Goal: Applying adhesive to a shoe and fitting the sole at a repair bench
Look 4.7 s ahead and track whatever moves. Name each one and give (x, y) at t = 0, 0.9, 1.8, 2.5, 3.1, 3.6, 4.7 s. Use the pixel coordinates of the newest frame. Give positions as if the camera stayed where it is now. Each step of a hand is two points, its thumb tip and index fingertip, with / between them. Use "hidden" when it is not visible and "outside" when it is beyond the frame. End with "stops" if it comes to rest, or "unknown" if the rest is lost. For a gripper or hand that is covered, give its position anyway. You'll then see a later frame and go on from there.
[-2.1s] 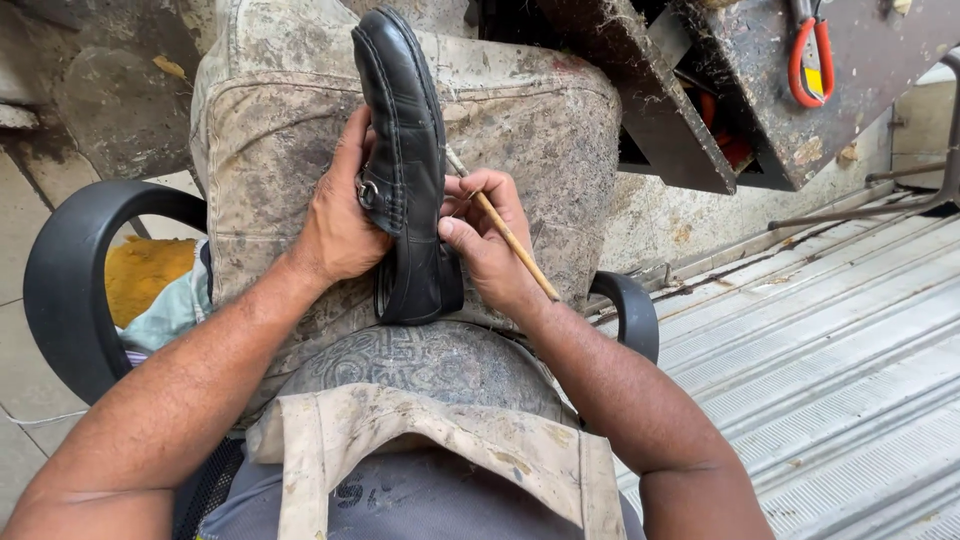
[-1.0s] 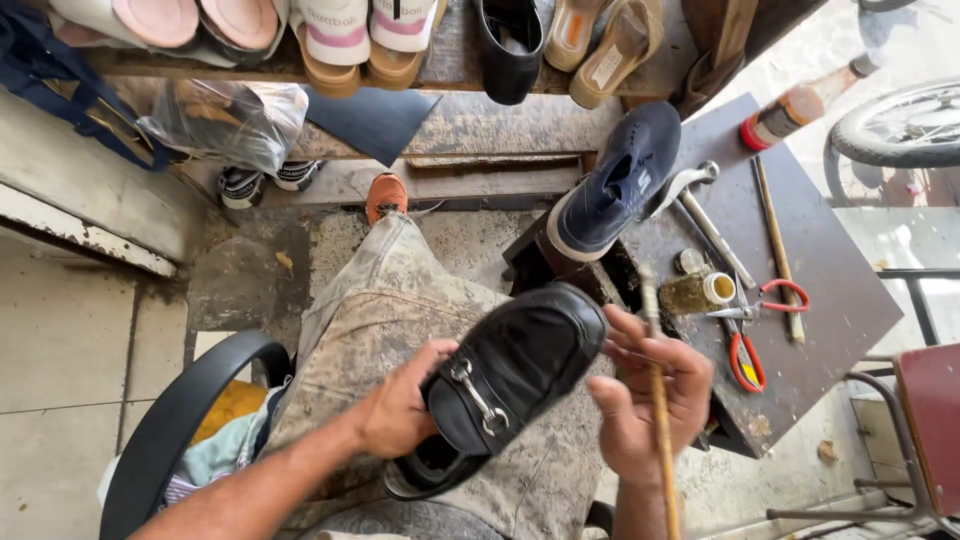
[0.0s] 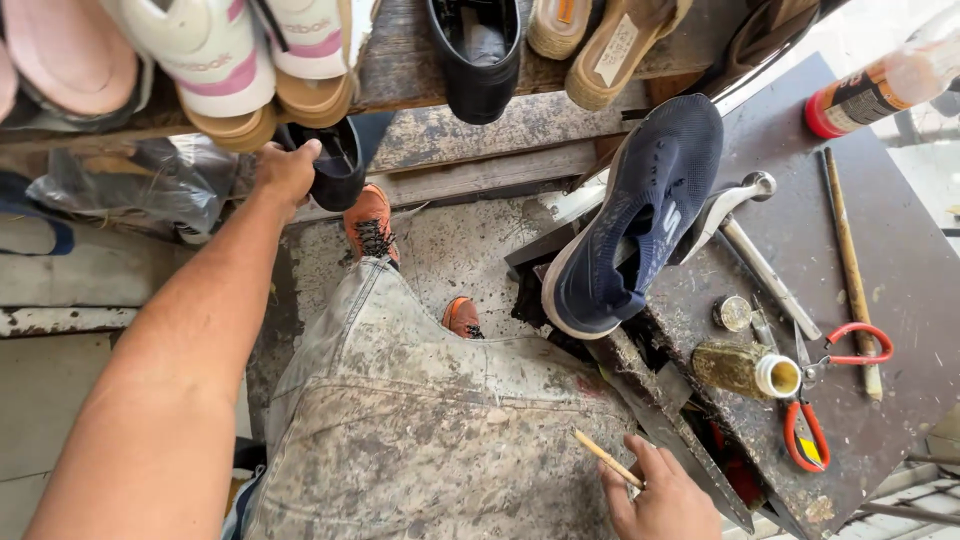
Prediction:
black leather loafer with metal buckle: (333, 158) (314, 169) stops
black leather loafer with metal buckle: (477, 52) (452, 91) (453, 493) (464, 510) (457, 517) (462, 530) (377, 517)
thin wooden glue brush: (610, 461) (553, 533) (547, 457) (591, 471) (587, 490) (597, 508) outside
left hand: (316, 141)/(300, 151) (442, 174)/(391, 186) outside/(345, 483) (486, 504)/(439, 409) (510, 520)/(445, 416) outside/(453, 432) outside
right hand: (602, 466)/(625, 439) (551, 518)/(544, 488) outside/(495, 449) (505, 539)/(522, 449) (526, 525)/(528, 458) (532, 538)/(534, 482) outside

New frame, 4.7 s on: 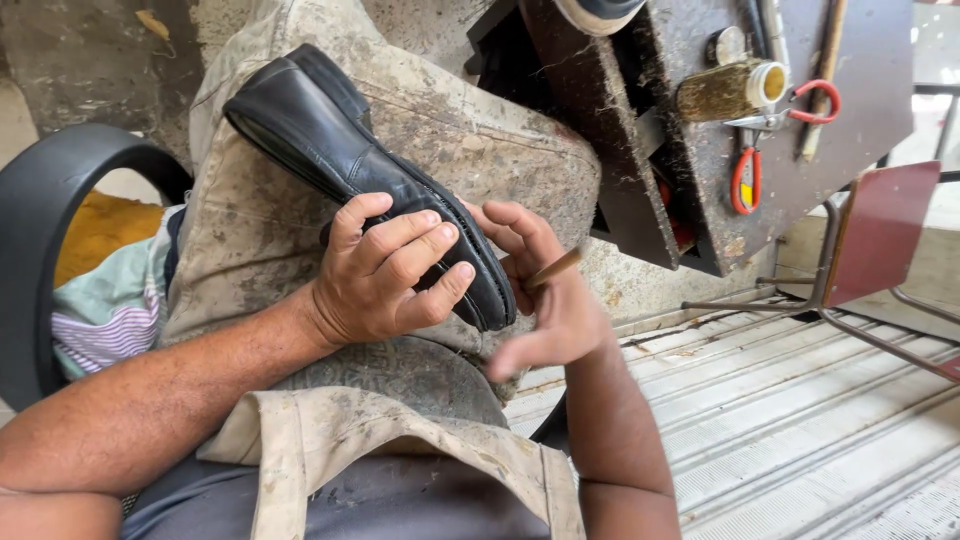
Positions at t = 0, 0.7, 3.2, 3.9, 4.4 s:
black leather loafer with metal buckle: (360, 177) (358, 160) outside stops
thin wooden glue brush: (549, 272) (562, 292) (800, 103) stops
small glue jar: (729, 91) (729, 91) (742, 84) (504, 246) (468, 385)
round metal jar lid: (727, 45) (727, 45) (795, 71) (567, 244) (528, 418)
left hand: (460, 266)/(471, 272) (521, 223)/(489, 200) unknown
right hand: (500, 333)/(495, 201) (517, 261)/(537, 211) (735, 101)/(785, 77) (564, 276)/(576, 255) (560, 458)/(540, 440)

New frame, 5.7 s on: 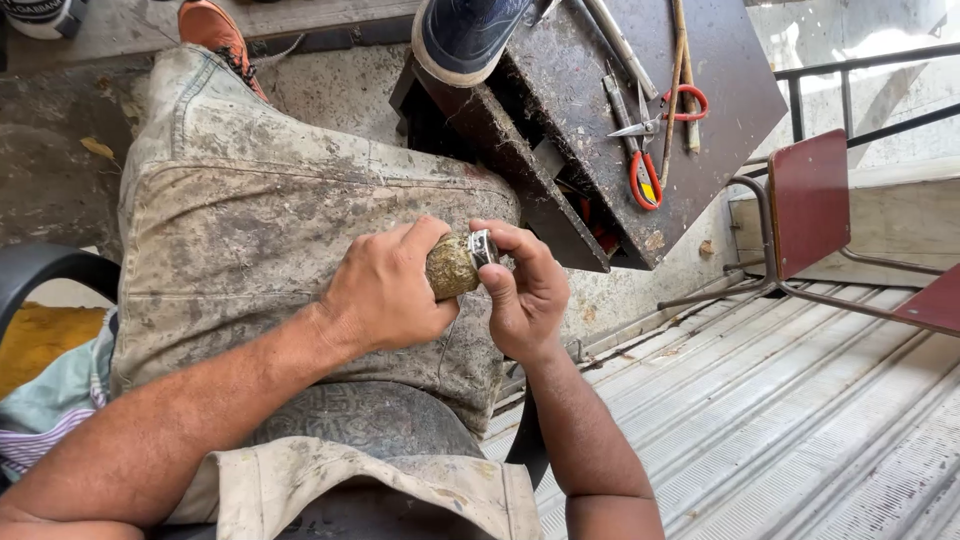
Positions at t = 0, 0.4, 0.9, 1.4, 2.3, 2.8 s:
small glue jar: (453, 264) (439, 311) (459, 299) (439, 361) (492, 226) (614, 93)
round metal jar lid: (483, 251) (482, 306) (494, 286) hidden hidden hidden
left hand: (462, 295)/(446, 240) (429, 355)/(464, 330) (447, 340)/(452, 298) (425, 394)/(452, 362) (475, 277)/(486, 229) (502, 63)/outside
right hand: (486, 269)/(495, 239) (481, 343)/(485, 285) (491, 305)/(481, 265) (473, 390)/(452, 328) (512, 242)/(488, 184) (603, 67)/(650, 66)

